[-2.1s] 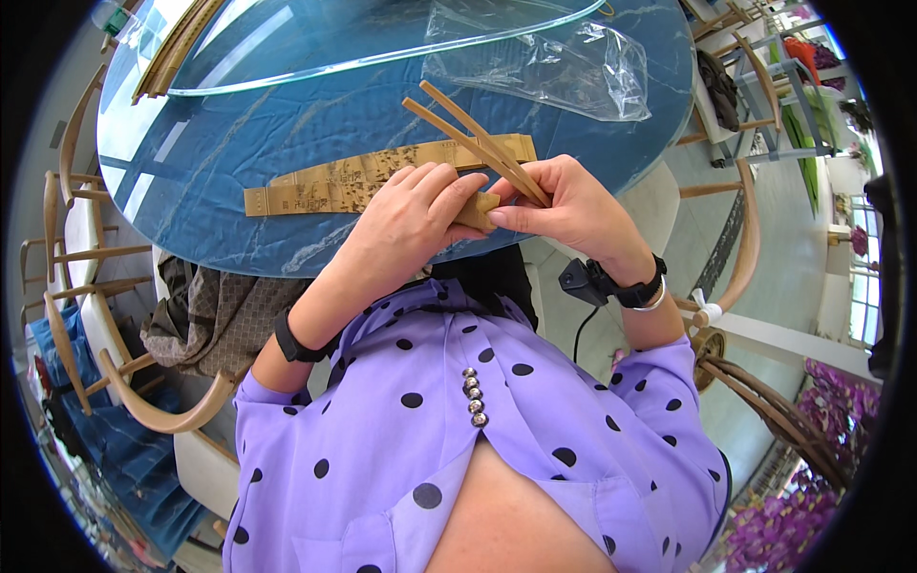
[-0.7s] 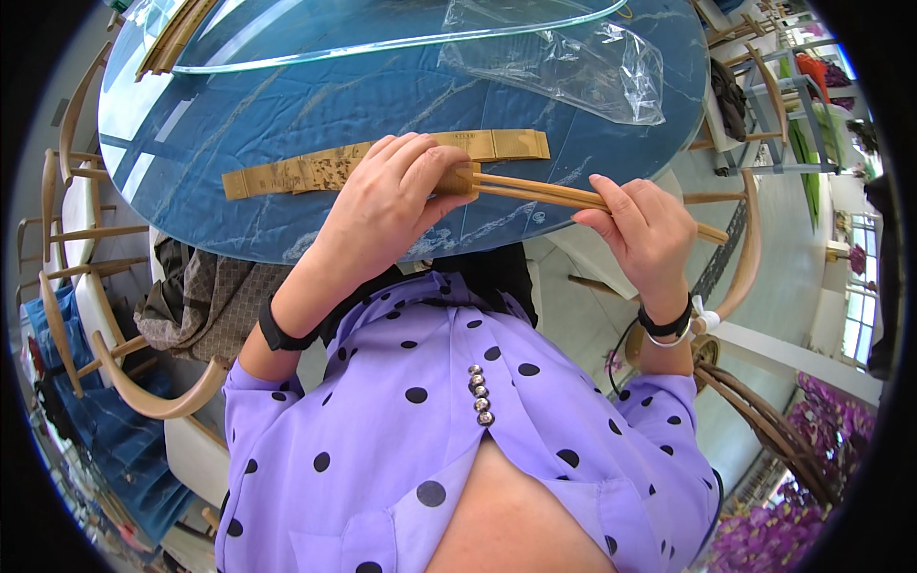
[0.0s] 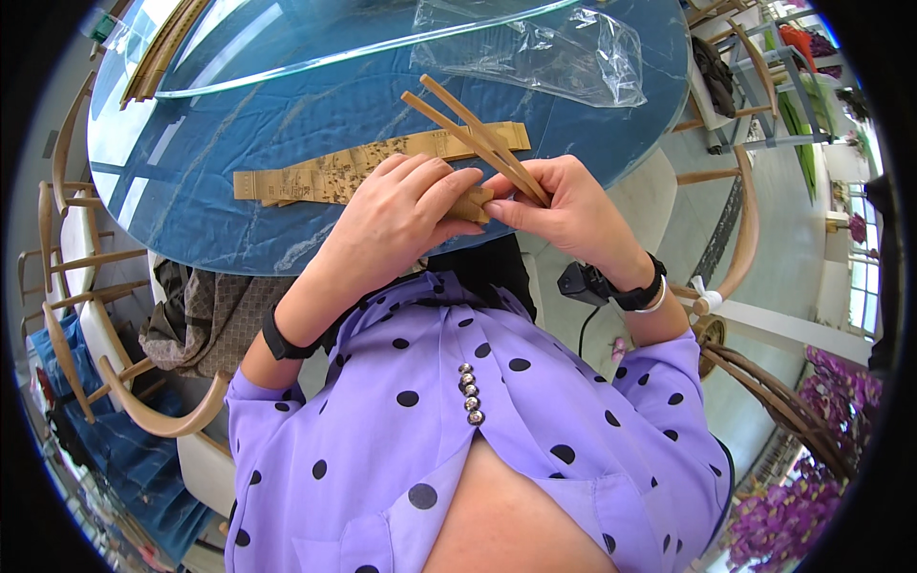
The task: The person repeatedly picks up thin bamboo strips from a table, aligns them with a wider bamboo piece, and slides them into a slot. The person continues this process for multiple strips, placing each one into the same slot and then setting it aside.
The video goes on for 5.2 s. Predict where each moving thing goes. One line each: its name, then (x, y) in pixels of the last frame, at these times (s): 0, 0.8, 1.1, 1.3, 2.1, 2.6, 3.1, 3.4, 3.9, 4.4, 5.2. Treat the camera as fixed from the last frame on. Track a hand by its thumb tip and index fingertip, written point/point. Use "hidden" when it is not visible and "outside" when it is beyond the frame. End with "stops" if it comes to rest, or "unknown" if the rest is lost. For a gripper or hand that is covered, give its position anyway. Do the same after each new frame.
pair of bamboo chopsticks: (483, 142) (471, 146) (471, 147) (491, 145) (556, 189) (543, 192) (540, 188) (529, 186) (494, 187) (459, 196) (402, 180)
gold printed paper chopstick sleeve: (348, 185) (348, 190) (355, 174) (355, 173) (330, 201) (326, 205) (321, 198) (313, 190) (312, 147) (301, 135) (237, 136)
left hand: (473, 232)/(473, 177) (462, 224)/(484, 187) (452, 225)/(472, 200) (453, 219)/(463, 195) (451, 205)/(446, 178) (450, 213)/(455, 160) (444, 168)/(457, 160) (439, 162)/(452, 148) (361, 166)/(395, 190) (356, 155)/(393, 170) (270, 141)/(314, 131)
right hand: (490, 212)/(483, 200) (475, 209)/(476, 209) (475, 210)/(478, 205) (505, 190)/(512, 190) (548, 203)/(574, 179) (534, 208)/(557, 178) (526, 205)/(549, 177) (514, 202)/(546, 190) (478, 198)/(503, 185) (456, 212)/(476, 189) (484, 232)/(489, 207)

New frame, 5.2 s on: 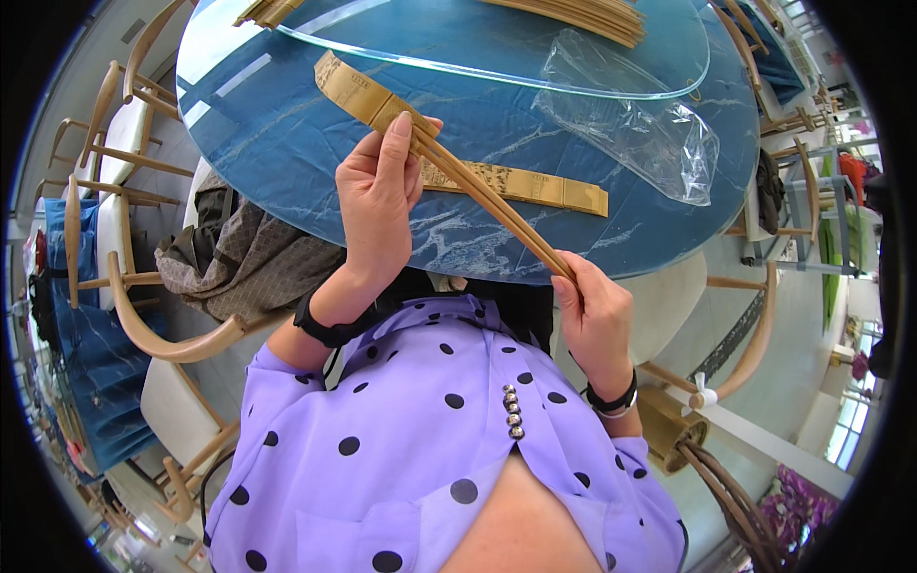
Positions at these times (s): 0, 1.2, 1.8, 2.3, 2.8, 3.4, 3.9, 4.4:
pair of bamboo chopsticks: (494, 205) (501, 229) (501, 231) (509, 237) (516, 243) (530, 261) (546, 276) (552, 282)
gold printed paper chopstick sleeve: (372, 103) (401, 113) (388, 112) (396, 118) (404, 127) (412, 136) (430, 150) (436, 161)
left hand: (405, 123)/(443, 131) (429, 141)/(469, 149) (433, 144)/(470, 152) (421, 134)/(451, 125) (421, 135)/(445, 126) (425, 139)/(449, 129) (426, 145)/(453, 133) (412, 135)/(440, 126)
right hand: (551, 274)/(560, 254) (542, 311)/(552, 298) (545, 312)/(555, 298) unknown

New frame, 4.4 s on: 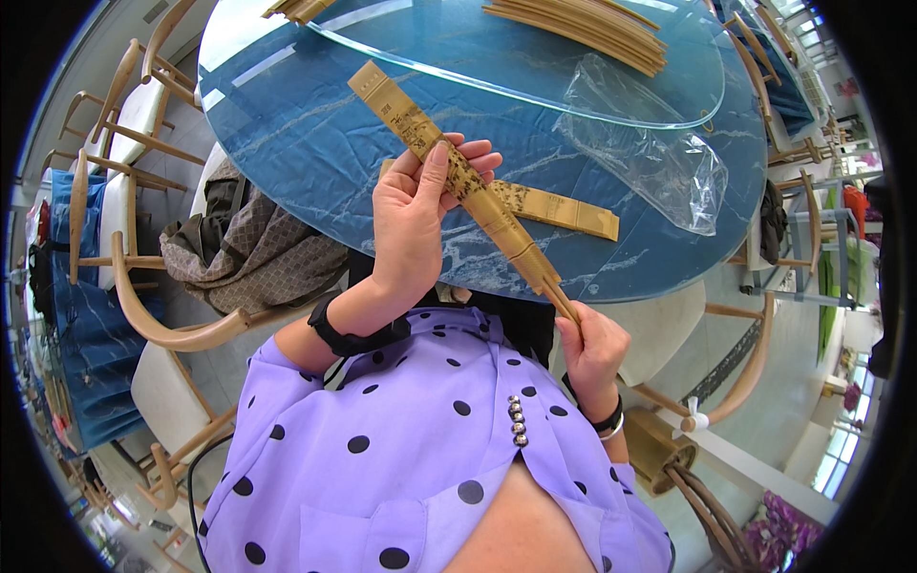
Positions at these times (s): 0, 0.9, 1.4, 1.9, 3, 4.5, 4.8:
pair of bamboo chopsticks: (560, 301) (567, 300) (571, 306) (574, 311) (512, 307) hidden hidden
gold printed paper chopstick sleeve: (461, 175) (461, 179) (469, 190) (474, 201) (469, 191) (488, 214) (484, 203)
left hand: (441, 147)/(468, 141) (437, 148)/(462, 140) (424, 142)/(459, 138) (422, 142)/(457, 141) (443, 133)/(480, 131) (477, 157)/(507, 158) (475, 159)/(507, 161)
right hand: (551, 316)/(567, 303) (560, 309)/(573, 314) (566, 307)/(572, 319) (560, 308)/(567, 321) (510, 318)/(539, 292) (505, 325)/(506, 315) (497, 329)/(496, 324)

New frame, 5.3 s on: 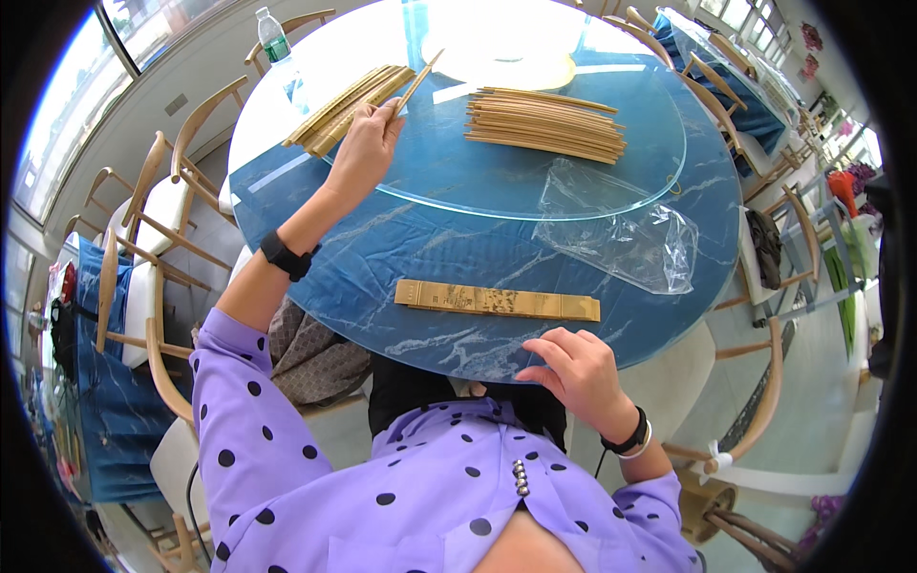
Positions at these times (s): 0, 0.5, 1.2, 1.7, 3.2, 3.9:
gold printed paper chopstick sleeve: (398, 105) (344, 104) (345, 111) (345, 111) hidden hidden
pair of bamboo chopsticks: hidden hidden (537, 154) (543, 174) (606, 299) (565, 305)
gold printed paper chopstick sleeve: (497, 301) (497, 301) (497, 301) (497, 301) (506, 304) (473, 325)
left hand: (403, 118)/(395, 99) (361, 98)/(348, 92) (406, 277)/(394, 236) (435, 300)/(409, 248) (502, 317)/(504, 288) (541, 373)/(554, 318)
right hand: (518, 377)/(531, 348) (576, 265)/(589, 252) (548, 160)/(559, 152) (554, 185)/(563, 175) (607, 322)/(614, 317) (564, 349)/(554, 344)

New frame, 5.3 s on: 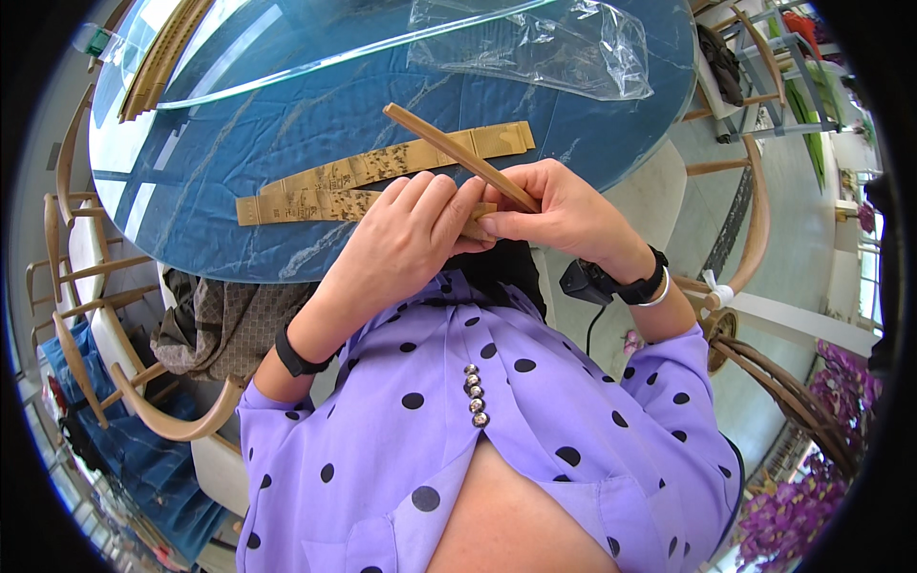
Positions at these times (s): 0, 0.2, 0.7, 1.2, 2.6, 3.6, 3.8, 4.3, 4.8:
pair of bamboo chopsticks: (467, 158) (464, 155) (478, 163) (585, 205) (574, 205) (559, 196) (560, 197) (538, 200) (475, 174)
gold printed paper chopstick sleeve: (361, 205) (359, 203) (357, 196) (348, 191) (349, 203) (340, 203) (333, 205) (334, 199) (350, 203)
left hand: (473, 249)/(475, 182) (466, 224)/(468, 177) (463, 223)/(467, 181) (454, 217)/(460, 166) (451, 225)/(451, 179) (442, 211)/(444, 163) (434, 194)/(441, 167) (436, 189)/(445, 172) (455, 195)/(458, 157)
right hand: (483, 230)/(471, 221) (484, 213)/(477, 205) (490, 219)/(502, 197) (573, 218)/(587, 175) (566, 221)/(574, 183) (557, 202)/(568, 185) (557, 205)/(569, 188) (539, 203)/(550, 190) (476, 224)/(476, 208)

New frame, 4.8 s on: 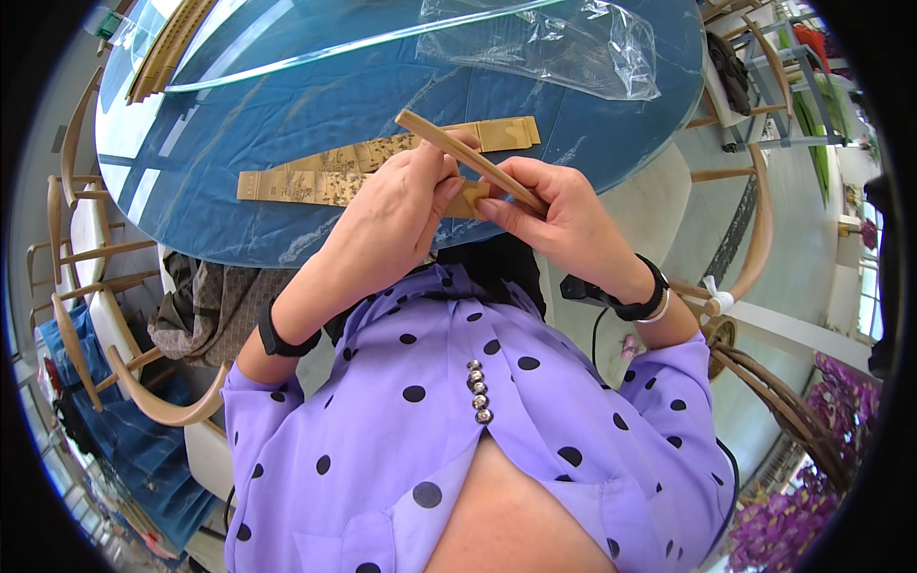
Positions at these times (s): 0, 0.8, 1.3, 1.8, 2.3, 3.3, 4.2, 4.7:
pair of bamboo chopsticks: (481, 166) (463, 178) (463, 178) (466, 161) (466, 158) (559, 197) (478, 198) (447, 180)
gold printed paper chopstick sleeve: (355, 189) (358, 202) (360, 184) (360, 173) (354, 169) (344, 167) (331, 112) (276, 106)
left hand: (461, 185)/(466, 148) (469, 253)/(477, 203) (472, 241)/(471, 206) (460, 223)/(469, 191) (450, 211)/(468, 177) (453, 200)/(457, 156) (376, 146)/(416, 145) (314, 117)/(354, 109)
right hand: (480, 215)/(481, 200) (477, 238)/(467, 231) (478, 235)/(483, 233) (486, 219)/(493, 214) (477, 208)/(494, 197) (539, 211)/(563, 176) (475, 218)/(487, 177) (518, 258)/(520, 205)

